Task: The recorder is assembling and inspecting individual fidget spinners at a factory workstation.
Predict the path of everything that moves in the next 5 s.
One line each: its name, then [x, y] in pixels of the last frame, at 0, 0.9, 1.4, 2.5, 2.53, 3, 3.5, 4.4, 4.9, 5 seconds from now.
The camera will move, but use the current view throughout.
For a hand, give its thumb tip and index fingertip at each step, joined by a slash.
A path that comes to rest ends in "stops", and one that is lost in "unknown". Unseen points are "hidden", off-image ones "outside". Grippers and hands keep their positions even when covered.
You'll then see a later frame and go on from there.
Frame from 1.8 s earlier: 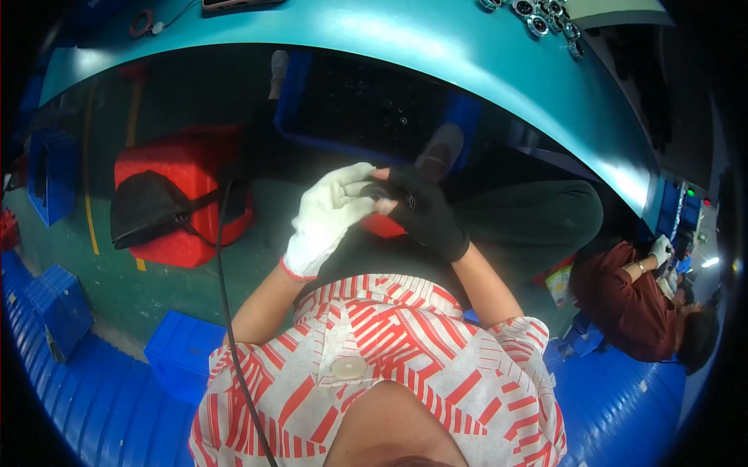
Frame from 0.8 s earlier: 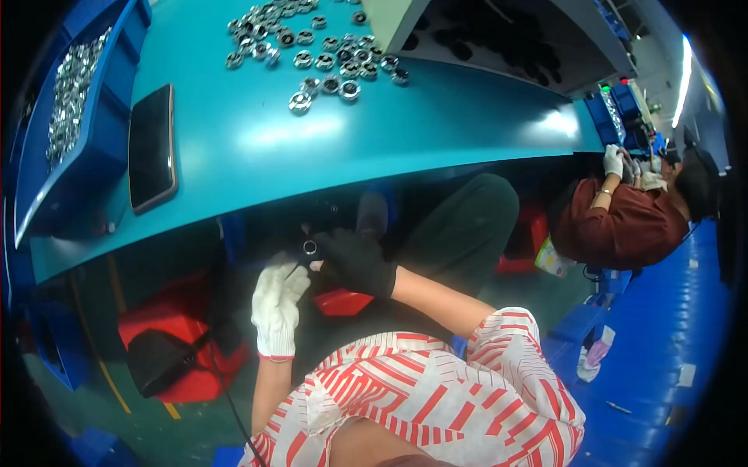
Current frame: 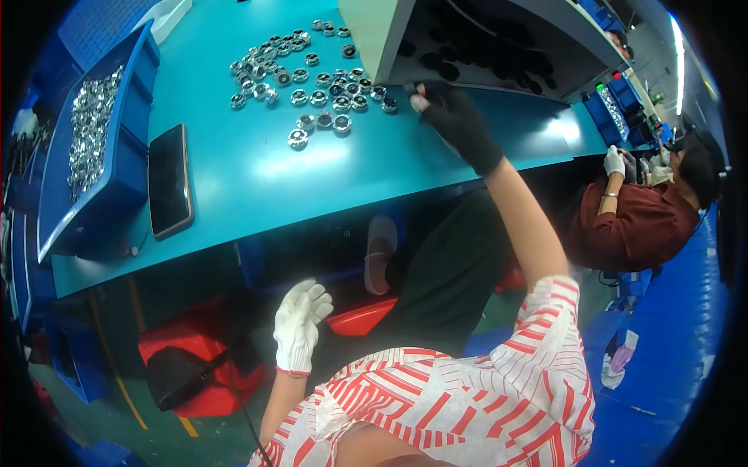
black ring housing: hidden [326, 303] [326, 301] [299, 293] [299, 294] [308, 300] [311, 303] [320, 311] stops
round chrome insert: [298, 139] [298, 139] [298, 139] [298, 141] [298, 143] [313, 190] [316, 303] [324, 313] hidden hidden
left hand: [309, 292]/[311, 281] [328, 315]/[306, 286] [321, 313]/[310, 291] [289, 300]/[294, 279] [289, 300]/[294, 280] [304, 306]/[297, 286] [321, 313]/[310, 288] [335, 318]/[315, 295] [327, 314]/[314, 300] [322, 310]/[311, 295]
right hand: [414, 102]/[414, 94] [336, 309]/[331, 294] [338, 315]/[326, 285] [308, 142]/[301, 130] [309, 147]/[301, 134] [325, 195]/[315, 171] [332, 309]/[319, 294] [336, 315]/[321, 298] stops

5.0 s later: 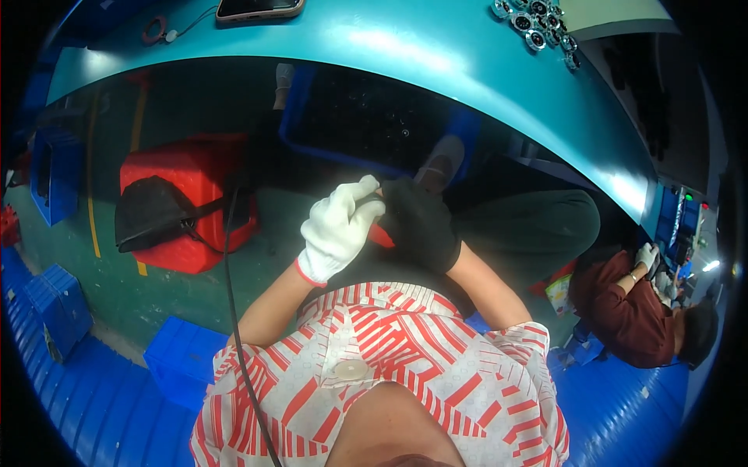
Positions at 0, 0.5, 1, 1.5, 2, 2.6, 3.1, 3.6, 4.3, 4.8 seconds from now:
round chrome insert: hidden hidden [381, 201] hidden hidden [375, 210] [376, 207] [374, 215] [377, 211] [378, 201]
left hand: [372, 204]/[370, 182] [371, 211]/[368, 185] [378, 208]/[376, 177] [378, 211]/[376, 180] [376, 211]/[371, 180] [381, 216]/[373, 178] [380, 213]/[375, 178] [376, 220]/[374, 183] [381, 216]/[377, 180] [365, 196]/[368, 177]
right hand: [382, 217]/[383, 193] [379, 226]/[379, 197] [382, 217]/[389, 190] [379, 220]/[380, 189] [374, 228]/[374, 201] [378, 226]/[377, 197] [377, 224]/[378, 193] [375, 233]/[374, 203] [374, 230]/[374, 201] [378, 219]/[380, 183]

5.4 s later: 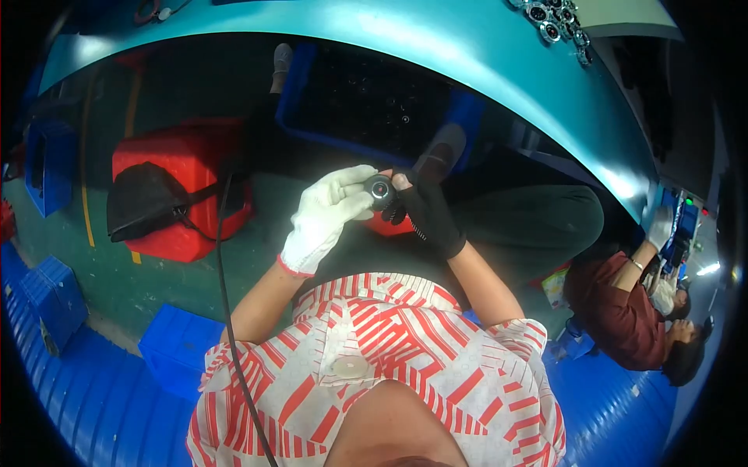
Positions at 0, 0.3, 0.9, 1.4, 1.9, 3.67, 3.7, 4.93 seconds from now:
left hand: [368, 196]/[369, 169] [368, 204]/[368, 171] [369, 204]/[362, 168] [355, 179]/[370, 166] [360, 182]/[370, 166] [389, 214]/[379, 164] [388, 214]/[378, 165] [364, 187]/[368, 165]
right hand: [399, 178]/[380, 180] [388, 186]/[379, 185] [380, 190]/[377, 193] [379, 202]/[379, 164] [378, 203]/[380, 168] [414, 181]/[390, 191] [413, 181]/[389, 192] [453, 184]/[461, 161]

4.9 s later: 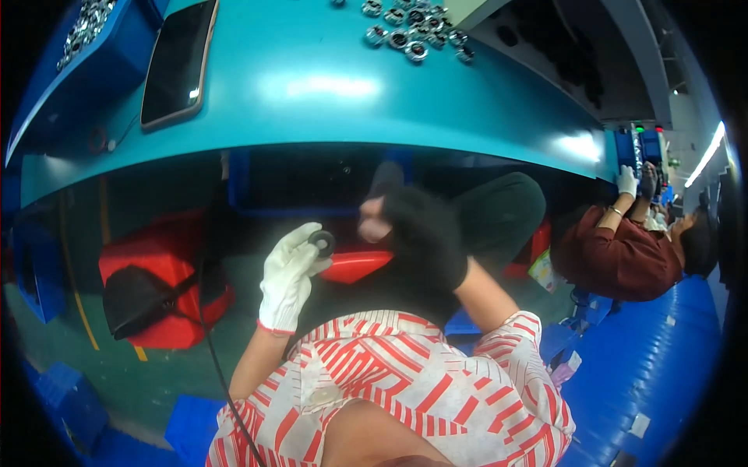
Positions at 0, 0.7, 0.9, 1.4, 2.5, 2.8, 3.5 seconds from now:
round chrome insert: [465, 54] [415, 148] [330, 241] [329, 244] hidden hidden hidden
left hand: [314, 245]/[314, 225] [313, 230]/[316, 212] [318, 239]/[320, 219] [332, 256]/[319, 227] [331, 252]/[323, 233] [321, 242]/[320, 224] [324, 246]/[315, 227]
right hand: [377, 222]/[375, 200] [419, 148]/[422, 116] [347, 251]/[342, 228] [346, 258]/[341, 243] [339, 257]/[333, 238] [336, 248]/[327, 224] [338, 249]/[323, 228]

